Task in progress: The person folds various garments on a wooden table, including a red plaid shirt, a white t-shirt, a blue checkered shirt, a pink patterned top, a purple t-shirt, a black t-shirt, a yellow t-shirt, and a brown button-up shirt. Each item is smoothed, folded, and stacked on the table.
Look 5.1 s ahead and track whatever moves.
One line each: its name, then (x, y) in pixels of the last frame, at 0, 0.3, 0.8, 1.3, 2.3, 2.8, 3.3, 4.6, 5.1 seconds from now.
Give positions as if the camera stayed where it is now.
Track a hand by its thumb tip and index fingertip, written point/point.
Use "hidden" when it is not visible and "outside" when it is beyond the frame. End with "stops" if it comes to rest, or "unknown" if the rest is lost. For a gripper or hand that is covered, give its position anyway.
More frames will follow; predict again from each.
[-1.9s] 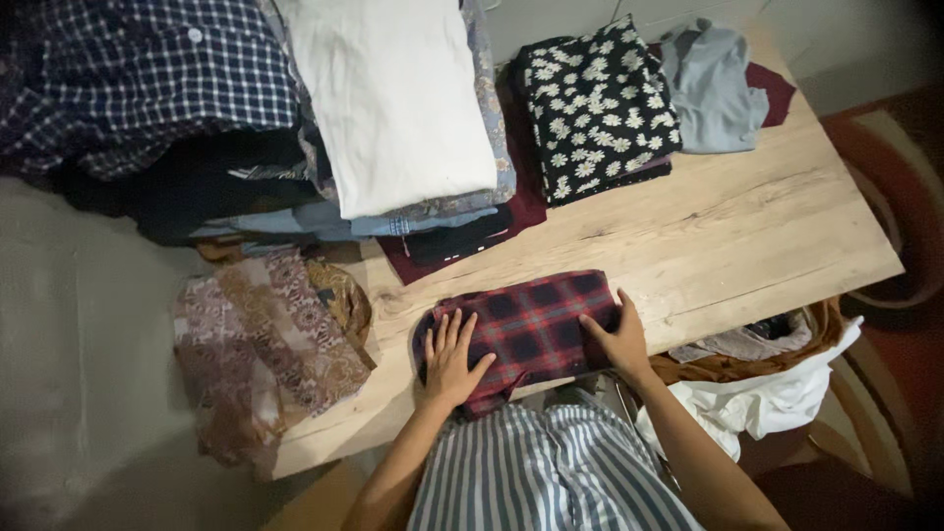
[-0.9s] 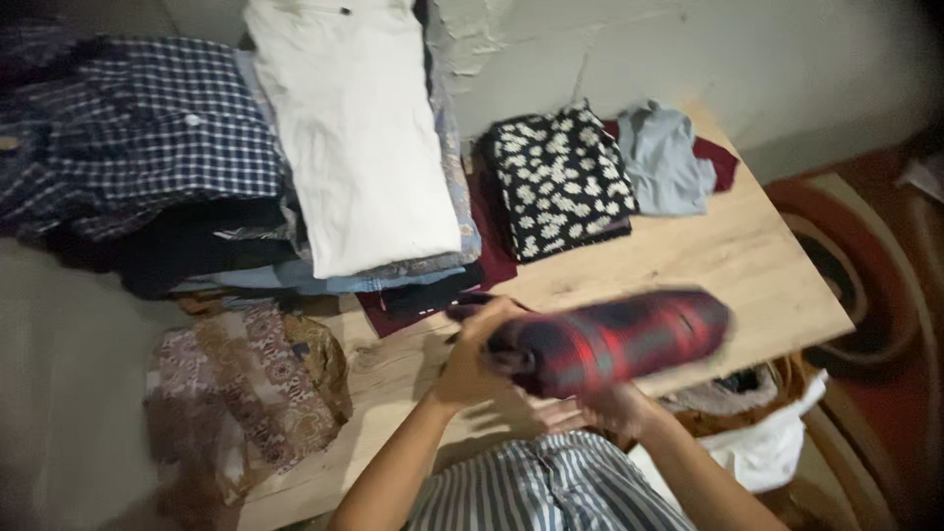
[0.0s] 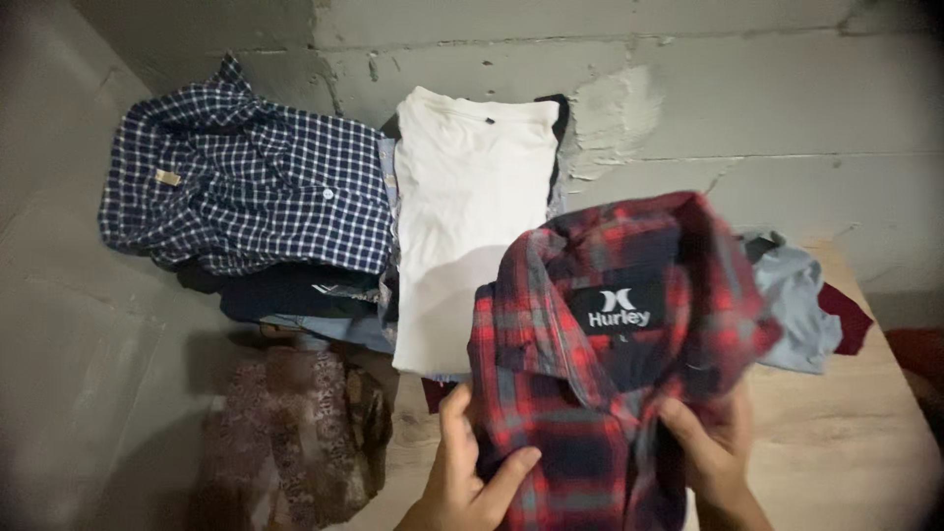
red plaid shirt: (605, 369) (530, 189) (484, 177) (559, 388) stops
left hand: (531, 453)/(483, 374) (458, 284)/(406, 228) (466, 278)/(447, 227) (441, 285)/(415, 239) (574, 504)/(581, 483) outside outside outside outside
right hand: (671, 402)/(691, 356) (615, 222)/(652, 166) (496, 266)/(516, 205) (565, 285)/(566, 238) outside/(675, 496) outside outside outside outside

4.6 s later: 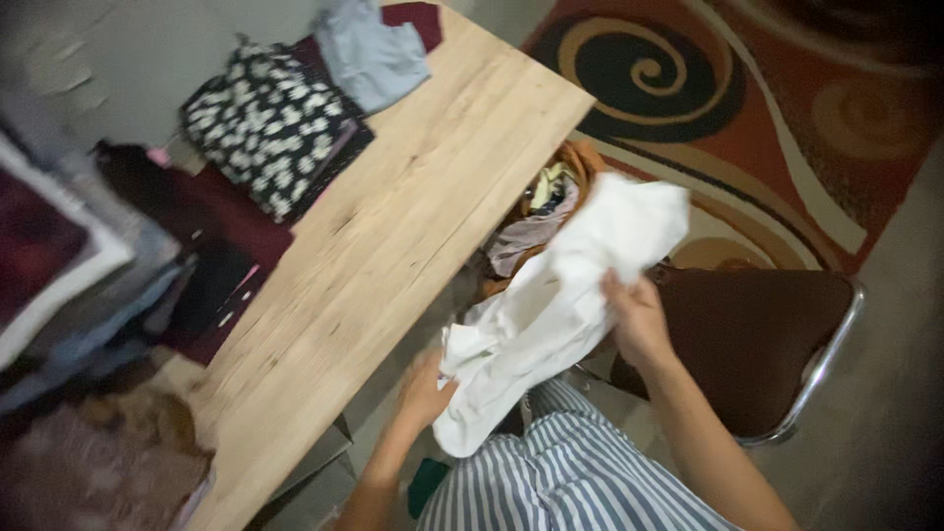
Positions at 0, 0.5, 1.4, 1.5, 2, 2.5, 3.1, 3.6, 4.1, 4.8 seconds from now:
white collared shirt: (549, 310) (443, 514) outside outside outside (514, 401) outside outside (401, 529) (458, 490)
left hand: (457, 378)/(443, 339) (425, 432)/(425, 401) (225, 522)/(194, 507) outside (481, 497)/(405, 430) (474, 402)/(470, 371) outside outside/(394, 507) (319, 489)/(303, 494) (285, 500)/(290, 479)
right hand: (610, 279)/(600, 272) (466, 423)/(453, 402) (461, 459)/(430, 412) (428, 456)/(402, 426) (415, 431)/(392, 415) (651, 520)/(721, 427) (511, 461)/(492, 432) (480, 466)/(467, 469) (540, 357)/(522, 353) (641, 292)/(619, 295)

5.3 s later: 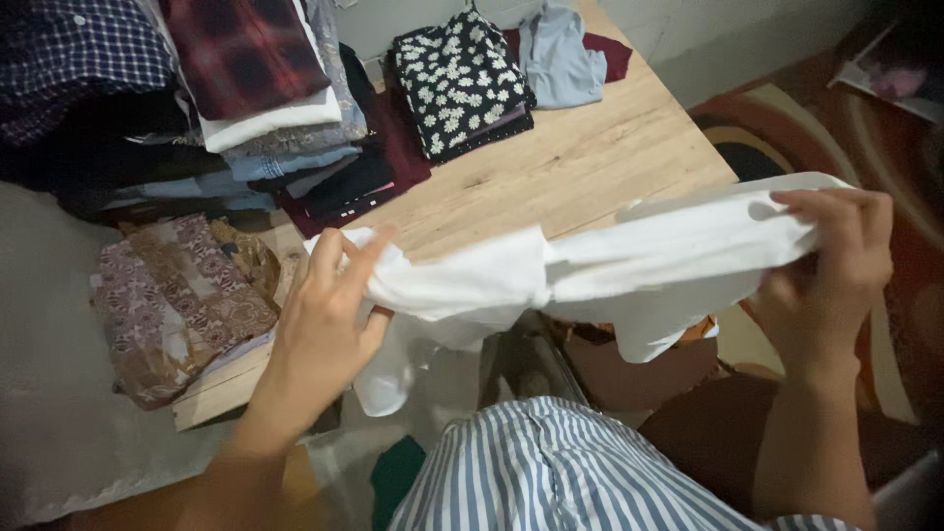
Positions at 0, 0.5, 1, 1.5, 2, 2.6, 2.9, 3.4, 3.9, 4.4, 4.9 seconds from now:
white collared shirt: (575, 280) (669, 228) (593, 122) (518, 176) (501, 214) (502, 206) (507, 215) (506, 225) (507, 252) (343, 231) (27, 154)
left hand: (381, 303)/(384, 247) (478, 333)/(509, 297) (439, 77)/(443, 35) (454, 264)/(446, 254) (473, 329)/(461, 318) (454, 198)/(424, 178) (500, 254)/(476, 224) (489, 250)/(439, 231) (479, 264)/(472, 262) (335, 314)/(349, 324) (73, 286)/(94, 273)
right hand: (789, 249)/(788, 211) (857, 190)/(812, 192) outside (560, 202)/(555, 217) (591, 248)/(544, 266) (565, 173)/(582, 162) (524, 242)/(528, 215) (540, 237)/(557, 209) (536, 251)/(554, 227) (414, 203)/(378, 178) (149, 129)/(66, 97)

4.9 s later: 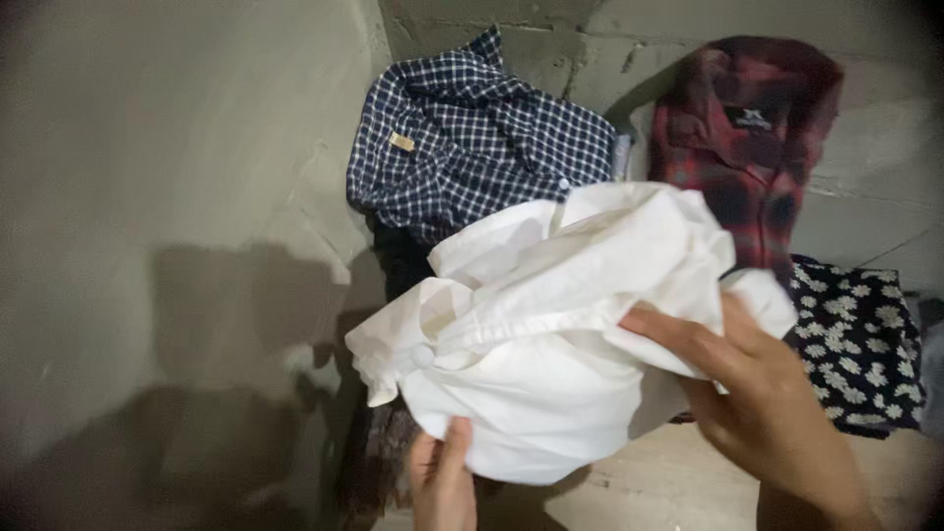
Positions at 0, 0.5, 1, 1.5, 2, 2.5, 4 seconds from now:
white collared shirt: (561, 339) (483, 375) (451, 238) (451, 238) (451, 238) (451, 238) (483, 363)
blue checkered shirt: (479, 140) (479, 140) (479, 140) (494, 174) (521, 229) (723, 206) (721, 209)
left hand: (459, 413)/(472, 396) (449, 352)/(432, 343) (549, 332)/(535, 290) (577, 240)/(597, 214) (560, 268)/(566, 269) (592, 277)/(630, 283) (446, 458)/(488, 416)
right hand: (682, 375)/(636, 306) (531, 401)/(543, 362) (611, 285)/(608, 249) (653, 273)/(639, 267) (565, 166)/(582, 154) (761, 239)/(882, 212) (570, 455)/(558, 435)

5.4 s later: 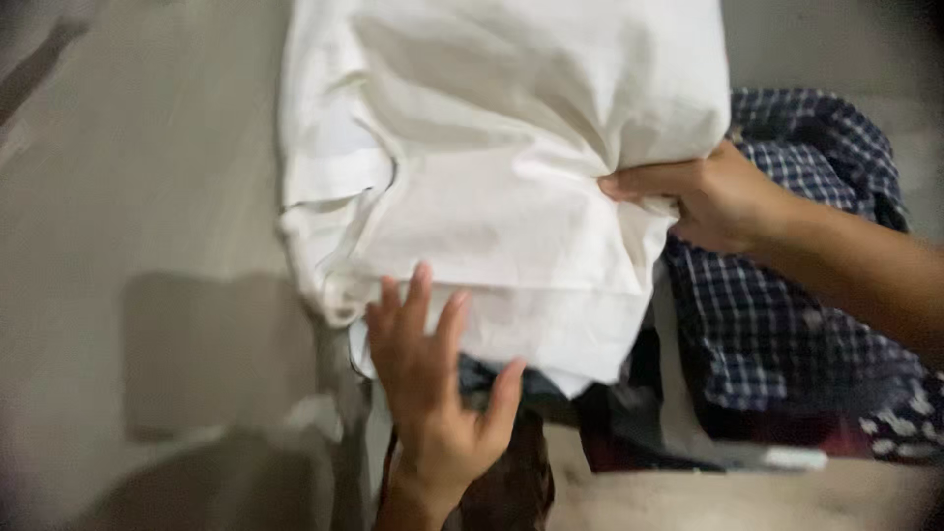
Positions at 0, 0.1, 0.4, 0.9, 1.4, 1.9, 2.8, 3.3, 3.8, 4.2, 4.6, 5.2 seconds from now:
white collared shirt: (501, 184) (497, 181) (491, 197) (473, 234) (509, 219) stops
left hand: (515, 365)/(456, 298) (521, 320)/(472, 250) (488, 237)/(464, 163) (491, 234)/(465, 175) (618, 444)/(610, 385) outside outside outside outside outside outside outside
right hand: (612, 197)/(590, 179) (602, 185)/(588, 183) (592, 230)/(619, 95) (550, 263)/(537, 179) (817, 462)/(758, 388) outside outside outside outside outside outside outside

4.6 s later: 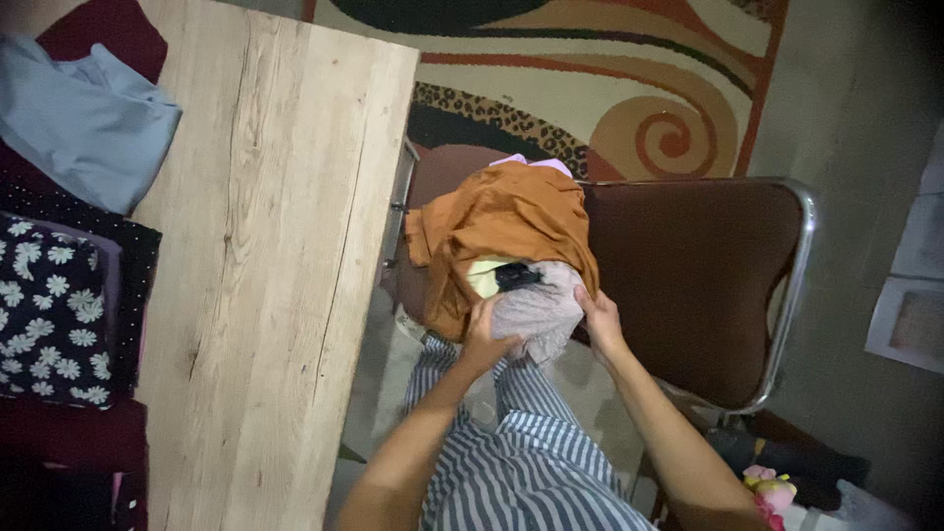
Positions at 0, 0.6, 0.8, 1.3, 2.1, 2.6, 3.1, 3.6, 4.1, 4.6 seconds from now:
pink patterned top: (537, 313) (542, 291) (539, 294) (561, 342) (536, 336) outside outside outside outside outside
clothes bundle with brown shirt: (504, 239) (504, 239) (496, 237) (466, 272) (554, 389) stops
left hand: (519, 339)/(499, 297) (508, 292)/(512, 285) (517, 284)/(520, 272) (544, 301)/(555, 285) (484, 430)/(466, 401) outside outside outside outside outside
right hand: (576, 286)/(571, 292) (550, 325)/(584, 284) (547, 345)/(577, 281) (560, 338)/(586, 265) (599, 324)/(573, 322) outside outside outside outside outside

